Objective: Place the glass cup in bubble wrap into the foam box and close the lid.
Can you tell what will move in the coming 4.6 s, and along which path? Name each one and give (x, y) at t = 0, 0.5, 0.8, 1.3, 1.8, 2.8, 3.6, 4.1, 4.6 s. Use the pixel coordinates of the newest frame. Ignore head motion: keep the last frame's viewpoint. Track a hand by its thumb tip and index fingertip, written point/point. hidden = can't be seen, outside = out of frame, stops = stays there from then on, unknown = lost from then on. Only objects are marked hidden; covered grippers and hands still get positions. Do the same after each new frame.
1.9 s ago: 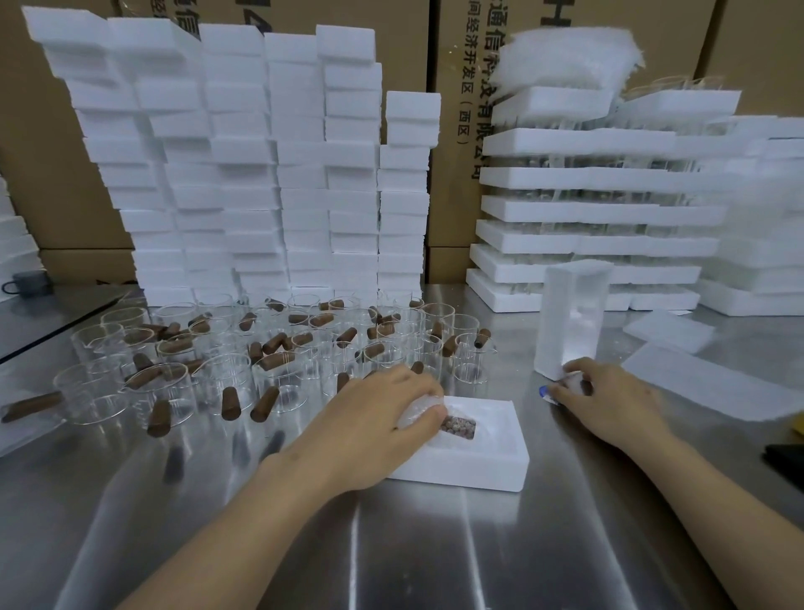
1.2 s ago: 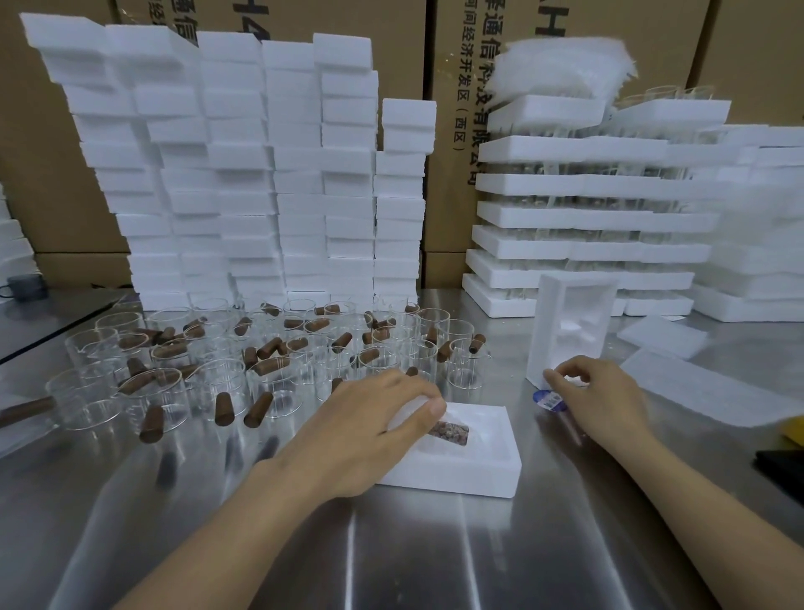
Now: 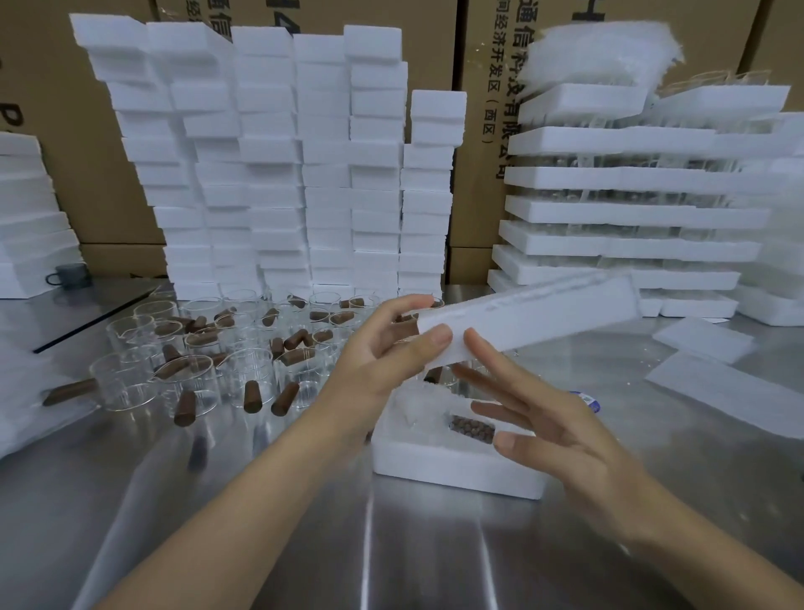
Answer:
white foam box base: (455, 450) (455, 450) (455, 450) (455, 450) (455, 450) (441, 468) (482, 473) (546, 257) hidden
white foam box lid: (528, 317) (480, 395) (470, 397) (462, 408) (462, 409) (464, 413) (502, 428) (577, 240) hidden
left hand: (443, 330)/(438, 296) (411, 395)/(418, 314) (398, 421)/(417, 347) (377, 425)/(411, 369) (403, 397)/(420, 361) (410, 395)/(426, 363) (454, 406)/(460, 371) (491, 431)/(496, 425) unknown
right hand: (486, 437)/(463, 346) (579, 332)/(551, 373) (547, 348)/(527, 363) (524, 376)/(528, 381) (517, 368)/(518, 389) (509, 384)/(498, 361) (568, 515)/(539, 392) (593, 282)/(626, 223) unknown

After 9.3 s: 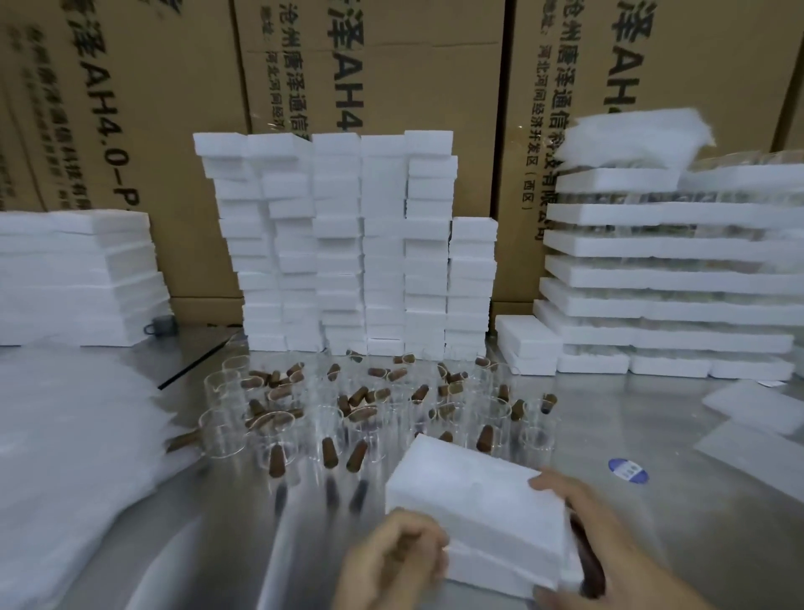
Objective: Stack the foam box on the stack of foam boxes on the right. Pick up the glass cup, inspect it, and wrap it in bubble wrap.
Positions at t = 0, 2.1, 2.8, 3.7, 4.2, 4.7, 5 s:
white foam box base: hidden hidden (504, 522) (537, 514) (539, 505) (544, 507) (538, 505)
white foam box lid: hidden hidden (510, 462) (542, 456) (613, 422) (684, 480) (684, 480)
bubble wrap bag: hidden hidden (84, 268) outside (327, 581) (328, 559) (328, 559)

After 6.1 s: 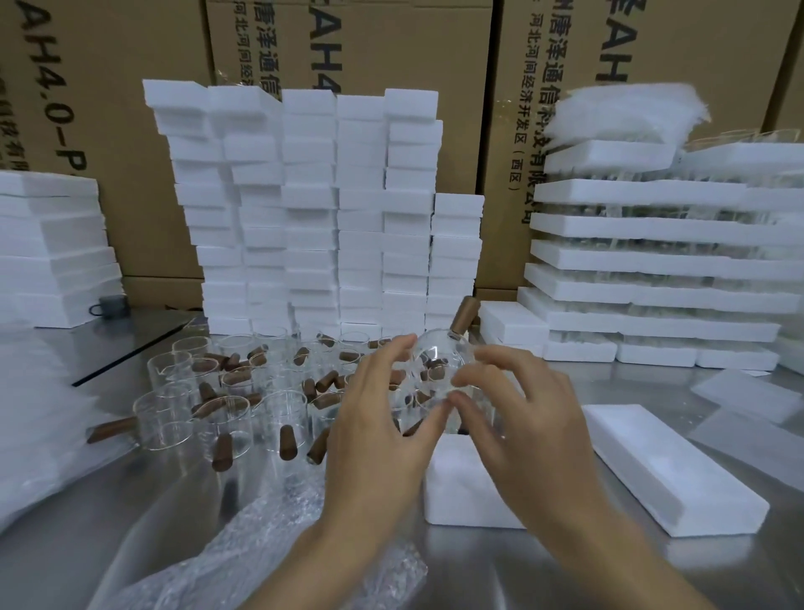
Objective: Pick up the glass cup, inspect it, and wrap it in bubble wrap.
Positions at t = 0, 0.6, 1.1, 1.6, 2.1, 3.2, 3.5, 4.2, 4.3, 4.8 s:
glass cup with wooden handle: (441, 362) (444, 361) (416, 324) (409, 333) (419, 335) (481, 307) (443, 342) (456, 365) (455, 357) (446, 375)
left hand: (452, 400)/(420, 335) (444, 398)/(428, 328) (418, 329)/(435, 335) (397, 323)/(460, 369) (399, 324)/(467, 373) (414, 356)/(442, 364) (424, 346)/(416, 323) (390, 345)/(432, 353) (418, 356)/(438, 349) (430, 358)/(434, 355)
right hand: (464, 388)/(463, 378) (497, 378)/(502, 308) (499, 372)/(520, 301) (472, 374)/(512, 295) (475, 370)/(513, 292) (492, 359)/(480, 344) (463, 383)/(454, 369) (445, 395)/(477, 339) (462, 371)/(479, 348) (456, 378)/(425, 388)

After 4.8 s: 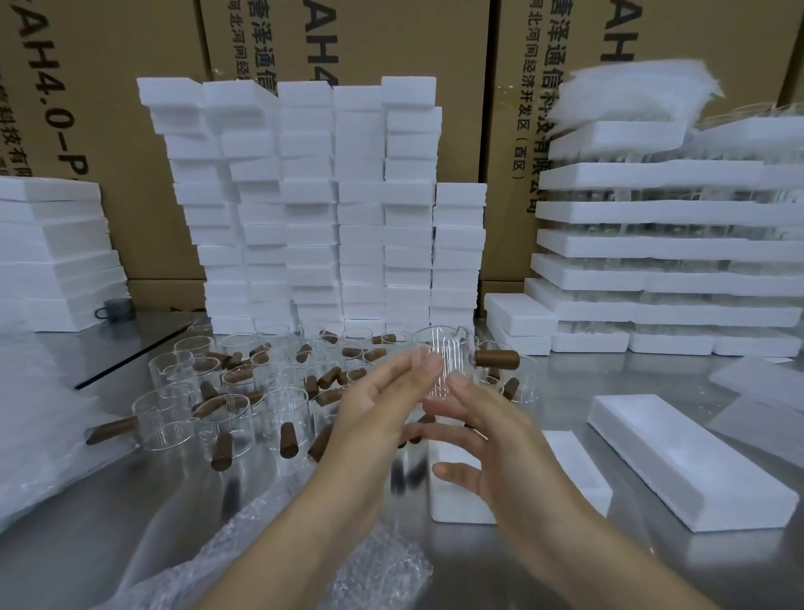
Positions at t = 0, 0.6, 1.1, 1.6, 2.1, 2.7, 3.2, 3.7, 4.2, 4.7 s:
bubble wrap bag: (295, 560) (295, 560) (295, 560) (295, 560) (295, 560) (311, 528) (454, 405) (438, 407) (434, 463) (432, 477)
glass cup with wooden handle: (442, 360) (440, 375) (439, 394) (428, 389) (441, 359) (474, 340) (523, 302) (468, 339) (473, 329) (453, 327)
left hand: (430, 348)/(435, 346) (455, 364)/(433, 335) (436, 435)/(467, 378) (412, 418)/(451, 385) (414, 400)/(439, 308) (392, 398)/(386, 405) (431, 351)/(433, 352) (403, 347)/(408, 356) (486, 400)/(445, 427) (481, 407)/(454, 430)
right hand: (458, 368)/(427, 380) (465, 385)/(453, 394) (518, 329)/(461, 386) (496, 348)/(477, 378) (483, 384)/(461, 410) (502, 368)/(479, 382) (527, 342)/(504, 352) (507, 366)/(494, 379) (505, 367)/(494, 372) (489, 366)/(478, 368)

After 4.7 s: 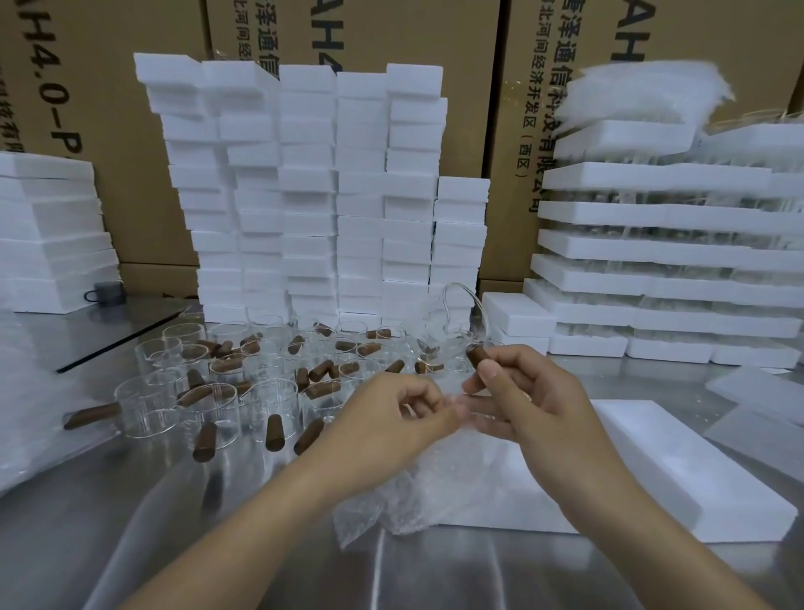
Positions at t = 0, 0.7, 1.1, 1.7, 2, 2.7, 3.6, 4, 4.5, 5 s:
bubble wrap bag: (421, 478) (394, 422) (417, 363) (460, 360) (473, 368) (462, 387) (459, 387) (465, 372) (450, 356) (466, 368)
glass cup with wooden handle: (450, 322) (403, 410) (417, 373) (435, 332) (471, 333) (452, 362) (436, 362) (416, 356) (396, 346) (437, 375)
left hand: (475, 406)/(447, 429) (392, 322)/(383, 360) (520, 426)/(498, 440) (444, 349)/(397, 280) (456, 357)/(415, 295) (450, 346)/(426, 308) (437, 338)/(443, 344) (408, 317)/(409, 326) (378, 293)/(396, 309) (450, 347)/(452, 366)
right hand: (486, 364)/(474, 366) (460, 405)/(450, 394) (482, 419)/(478, 425) (478, 374)/(459, 379) (453, 391)/(451, 379) (450, 406)/(438, 413) (457, 395)/(468, 429) (545, 318)/(538, 310) (480, 377)/(480, 364) (508, 363)/(515, 311)

